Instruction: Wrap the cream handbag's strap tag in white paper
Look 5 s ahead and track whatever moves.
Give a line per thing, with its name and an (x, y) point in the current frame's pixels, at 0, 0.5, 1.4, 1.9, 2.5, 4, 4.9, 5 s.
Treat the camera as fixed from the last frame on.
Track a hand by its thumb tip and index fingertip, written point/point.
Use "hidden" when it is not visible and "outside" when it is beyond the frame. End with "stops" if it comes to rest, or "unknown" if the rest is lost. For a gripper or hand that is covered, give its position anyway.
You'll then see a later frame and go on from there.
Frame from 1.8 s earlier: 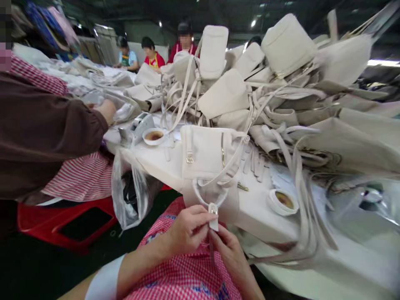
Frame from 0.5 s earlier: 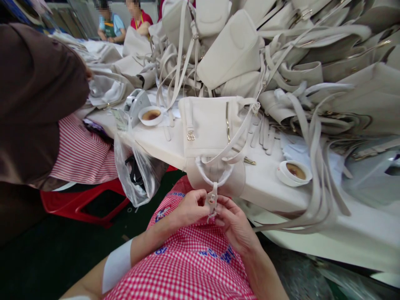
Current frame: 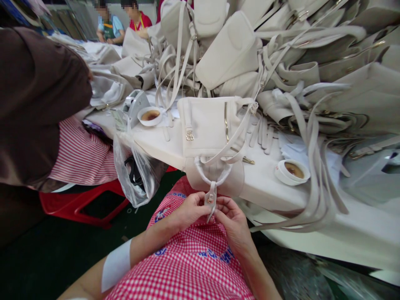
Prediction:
cream leather strap tag: (211, 201) (213, 200) (203, 217) (206, 223) (216, 176) (201, 189) stops
stack of white paper sheets: (295, 150) (295, 150) (295, 150) (295, 150) (295, 150) (295, 150) (297, 146) (301, 145)
left hand: (218, 212)/(215, 204) (213, 208)/(207, 203) (207, 197)/(208, 198) (214, 206)/(214, 201) (229, 149)/(220, 153) (213, 178)/(213, 185) stops
right hand: (212, 207)/(214, 203) (213, 207)/(218, 208) (209, 230)/(211, 232) (210, 234)/(209, 234) (220, 190)/(217, 192) (294, 152)/(301, 153) (307, 141)/(302, 144) (307, 139)/(302, 142)

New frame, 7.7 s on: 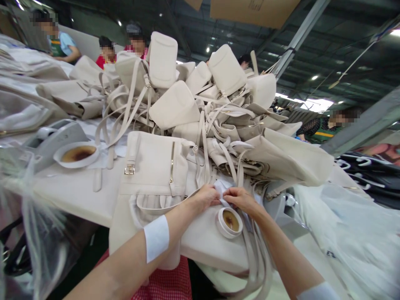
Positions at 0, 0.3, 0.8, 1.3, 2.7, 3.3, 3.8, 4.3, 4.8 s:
stack of white paper sheets: (223, 191) (223, 190) (225, 189) (223, 189) (228, 198) (225, 195) (220, 191) (226, 198) (226, 198)
left hand: (221, 200)/(224, 192) (220, 200)/(224, 191) (220, 202)/(224, 189) (221, 196)/(225, 189) (221, 192)/(223, 187) (220, 192)/(225, 186) (220, 191)/(224, 188) (224, 183)/(227, 186) (222, 181)/(224, 184)
right hand: (224, 199)/(222, 200) (224, 199)/(224, 200) (224, 200)/(224, 200) (222, 197)/(222, 198) (223, 190)/(230, 194) (232, 228)/(225, 217) (218, 192)/(219, 195) (221, 190)/(226, 196) (219, 190)/(224, 188)

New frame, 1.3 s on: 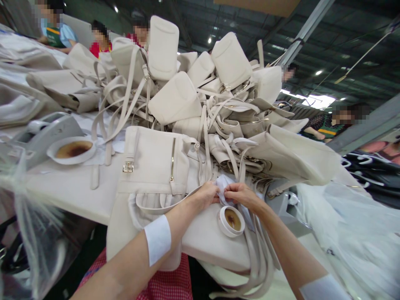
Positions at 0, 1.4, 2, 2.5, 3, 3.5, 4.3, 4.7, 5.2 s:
white wrapping paper sheet: hidden (225, 189) (224, 189) (221, 185) (225, 191) (225, 191) (225, 192) (259, 175) (231, 215)
stack of white paper sheets: (225, 187) (229, 196) (226, 194) (221, 189) (226, 197) (227, 196) (226, 199) (226, 192) (224, 197)
left hand: (223, 194)/(227, 188) (222, 191)/(225, 185) (222, 191)/(227, 185) (222, 190)/(226, 186) (226, 181)/(229, 184) (223, 179)/(226, 182) (223, 190)/(225, 183) (221, 190)/(223, 183) (208, 191)/(221, 208)
right hand: (224, 195)/(224, 197) (225, 188)/(232, 193) (235, 228)/(227, 217) (220, 191)/(220, 193) (223, 188)/(228, 194) (221, 189)/(225, 187) (225, 184)/(228, 191) (285, 167)/(278, 168) (214, 233)/(211, 233)

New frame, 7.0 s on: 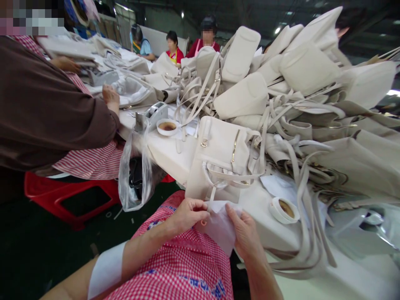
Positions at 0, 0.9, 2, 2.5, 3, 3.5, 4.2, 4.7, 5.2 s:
cream leather strap tag: (205, 218) (194, 216) (199, 221) (201, 220) (204, 222) (217, 228) (227, 228) (229, 231) (232, 233)
white wrapping paper sheet: (220, 225) (205, 218) (200, 223) (201, 219) (205, 221) (214, 224) (225, 221) (228, 225) (231, 226)
left hand: (208, 218)/(212, 220) (198, 208)/(196, 209) (196, 214)/(199, 210) (204, 202)/(198, 204) (208, 207)/(208, 207) (222, 209)/(216, 207) (224, 208)/(219, 207) stops
right hand: (225, 206)/(220, 209) (207, 206)/(209, 203) (204, 200)/(207, 201) (207, 202)/(210, 197) (207, 203)/(211, 198) (223, 228)/(219, 218) (221, 226)/(226, 225) (217, 238)/(241, 232) (226, 244)/(239, 249)

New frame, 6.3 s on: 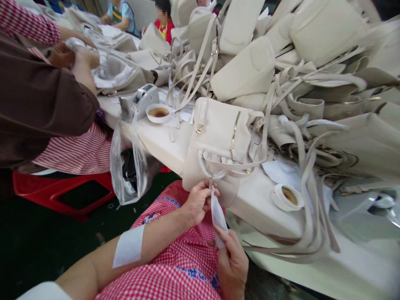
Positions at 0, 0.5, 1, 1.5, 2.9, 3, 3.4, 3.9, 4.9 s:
white wrapping paper sheet: (219, 219) (201, 211) (195, 201) (199, 192) (197, 200) (197, 200) (200, 200) (199, 193) (187, 210)
piece of clear tape: hidden hidden hidden hidden hidden hidden (398, 230) (205, 200) (195, 195)
left hand: (217, 191)/(214, 186) (209, 195)/(201, 200) (198, 186)/(191, 190) (202, 191)/(200, 194) (208, 191)/(204, 192) (209, 191)/(204, 191) (213, 191)/(206, 189) (202, 192)/(204, 197) (197, 196)/(191, 193)
right hand: (220, 241)/(212, 228) (207, 224)/(205, 209) (197, 190)/(194, 191) (201, 190)/(203, 188) unknown

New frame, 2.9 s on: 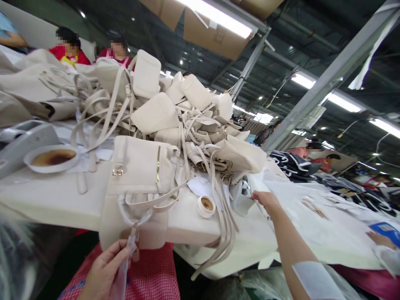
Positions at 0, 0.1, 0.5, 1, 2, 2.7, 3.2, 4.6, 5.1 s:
cream handbag: (138, 185) (138, 185) (138, 185) (138, 185) (138, 185) (138, 185) (138, 185) (119, 147) hidden
white wrapping paper sheet: (124, 267) (122, 267) (126, 265) (123, 256) (107, 293) outside outside hidden hidden
piece of clear tape: hidden hidden (252, 204) (125, 266) (119, 261) hidden hidden hidden hidden
left hand: (136, 246)/(134, 247) (136, 246)/(134, 247) (140, 244)/(135, 243) (127, 252)/(132, 256) (120, 263)/(114, 261) (119, 269)/(113, 270) (123, 267)/(121, 269) (89, 184)/(97, 175) unknown

